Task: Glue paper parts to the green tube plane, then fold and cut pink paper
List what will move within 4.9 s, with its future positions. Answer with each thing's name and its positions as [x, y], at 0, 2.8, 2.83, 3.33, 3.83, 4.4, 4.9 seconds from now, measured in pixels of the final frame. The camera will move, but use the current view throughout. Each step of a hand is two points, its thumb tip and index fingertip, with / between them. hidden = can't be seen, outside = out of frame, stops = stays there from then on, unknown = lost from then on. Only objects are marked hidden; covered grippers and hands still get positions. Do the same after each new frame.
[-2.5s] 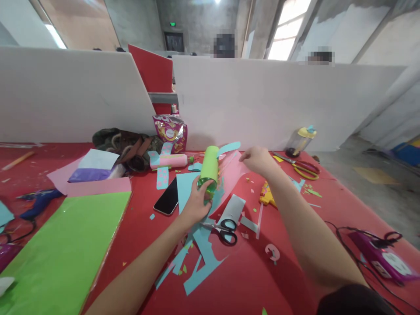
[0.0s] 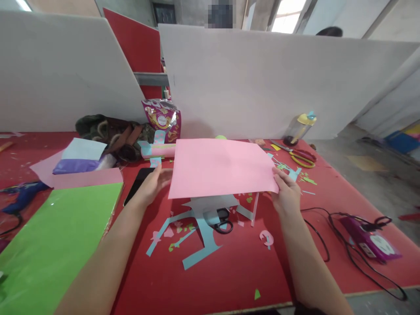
pink paper sheet with trimmed corner: [223, 167] [237, 164] [238, 164] [228, 170] [179, 147] [181, 143] [201, 155]
pink paper sheet: [220, 164] [106, 143] [111, 143] [113, 151] stops
light blue paper with cutouts: [202, 229] [202, 229] [202, 229] [202, 229] [200, 223] [178, 210] [157, 204]
light blue paper sheet: [213, 203] [213, 203] [213, 203] [210, 194] [207, 186] [214, 192] [195, 163]
left hand: [168, 167]/[172, 172] [153, 160]/[136, 151] [153, 160]/[136, 151] [188, 183]/[189, 172] [163, 172]/[161, 163] [164, 168]/[162, 158] [174, 171]/[175, 161]
right hand: [274, 175]/[274, 170] [273, 178]/[273, 179] [273, 178]/[273, 180] [267, 179]/[261, 177] [214, 215]/[198, 206] [192, 204]/[188, 188] [192, 185]/[190, 171]

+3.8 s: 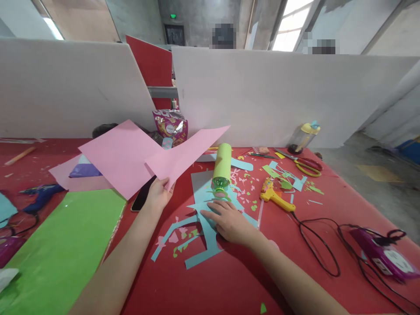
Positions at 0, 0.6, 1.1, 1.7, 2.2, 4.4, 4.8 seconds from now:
pink paper sheet with trimmed corner: [185, 154] [188, 150] [206, 162] [211, 190] [208, 199] [219, 219] [215, 217]
light blue paper with cutouts: [205, 229] [184, 215] [170, 205] stops
light blue paper sheet: [211, 192] [218, 199] [200, 169] stops
left hand: [169, 178]/[168, 169] [170, 174]/[169, 164] [180, 177]/[182, 168] [195, 197]/[193, 177] [198, 199]/[191, 182] [202, 204]/[202, 194] [199, 200]/[201, 192]
right hand: [218, 221]/[202, 212] [196, 210]/[193, 194] [197, 191]/[195, 177] [235, 215]/[215, 200] [222, 233]/[209, 212] [228, 212]/[231, 197] [228, 207]/[227, 202]

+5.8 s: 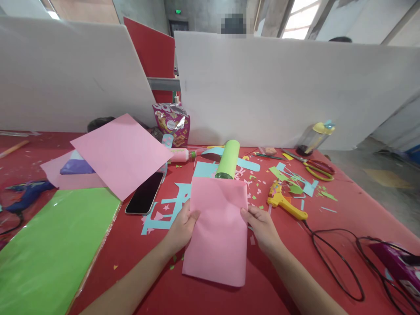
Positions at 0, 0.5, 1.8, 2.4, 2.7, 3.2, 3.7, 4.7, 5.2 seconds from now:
pink paper sheet with trimmed corner: [217, 230] [219, 236] [219, 249] [219, 250] [219, 251] [219, 252] [217, 257] [215, 259] [213, 259]
left hand: [201, 207]/[203, 196] [203, 210]/[207, 201] [202, 206]/[207, 207] [202, 206]/[207, 205] [201, 206]/[206, 205] [203, 207]/[207, 206] [204, 210]/[205, 217] [204, 213]/[204, 220] [208, 211]/[210, 213]
right hand: [239, 208]/[243, 220] [241, 207]/[238, 212] [241, 206]/[240, 214] [241, 207]/[242, 217] [241, 208]/[246, 218] [242, 208]/[246, 220] [242, 209]/[243, 218] [248, 204]/[249, 214] [239, 215]/[231, 214]

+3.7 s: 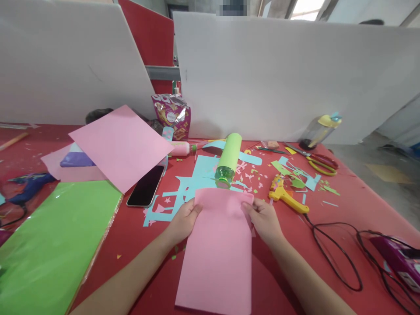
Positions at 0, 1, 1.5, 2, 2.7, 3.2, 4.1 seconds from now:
pink paper sheet with trimmed corner: [219, 249] [216, 251] [214, 251] [237, 195] [218, 210] [218, 212] [221, 216]
left hand: [205, 203]/[207, 210] [205, 206]/[206, 213] [209, 204]/[212, 206] [192, 189]/[204, 195] [201, 197]/[206, 194] [202, 198]/[205, 197] [205, 202]/[210, 200]
right hand: [243, 203]/[245, 211] [250, 198]/[250, 208] [241, 208]/[232, 207] [239, 210]/[237, 207] [235, 210]/[234, 213] [239, 203]/[245, 215] [239, 205]/[241, 212]

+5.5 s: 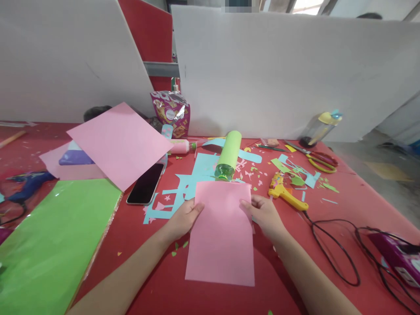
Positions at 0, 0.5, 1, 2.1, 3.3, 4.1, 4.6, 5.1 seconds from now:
pink paper sheet with trimmed corner: [221, 232] [222, 238] [223, 239] [221, 229] [225, 224] [222, 241] [220, 242] [221, 246]
left hand: [207, 202]/[211, 205] [210, 205]/[210, 214] [212, 207]/[212, 215] [208, 203]/[208, 209] [212, 213]/[215, 208] [208, 204]/[209, 208] [208, 204]/[213, 204] [210, 206]/[214, 207]
right hand: [240, 200]/[240, 205] [242, 199]/[241, 203] [246, 195]/[257, 210] [239, 202]/[238, 202] [237, 205]/[235, 206] [236, 207]/[235, 204] [241, 200]/[248, 209] [244, 197]/[250, 204]

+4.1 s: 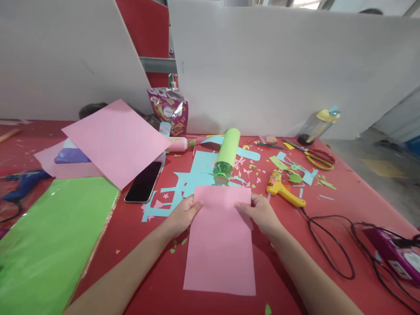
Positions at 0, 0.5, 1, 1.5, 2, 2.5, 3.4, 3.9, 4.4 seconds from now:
pink paper sheet with trimmed corner: [220, 238] [219, 239] [220, 243] [220, 236] [231, 186] [218, 200] [219, 206] [222, 213] [224, 220]
left hand: [207, 201]/[208, 205] [207, 201]/[212, 202] [209, 203]/[213, 204] [208, 200]/[209, 202] [195, 189]/[200, 194] [201, 194]/[202, 185] [202, 197]/[206, 192] [208, 203]/[210, 199] [208, 206]/[212, 200]
right hand: [235, 204]/[233, 201] [239, 197]/[247, 206] [243, 194]/[249, 201] [245, 196]/[239, 191] [245, 196]/[243, 202] [235, 214]/[247, 223] [239, 197]/[245, 206] [242, 194]/[248, 203] [249, 188]/[254, 200]

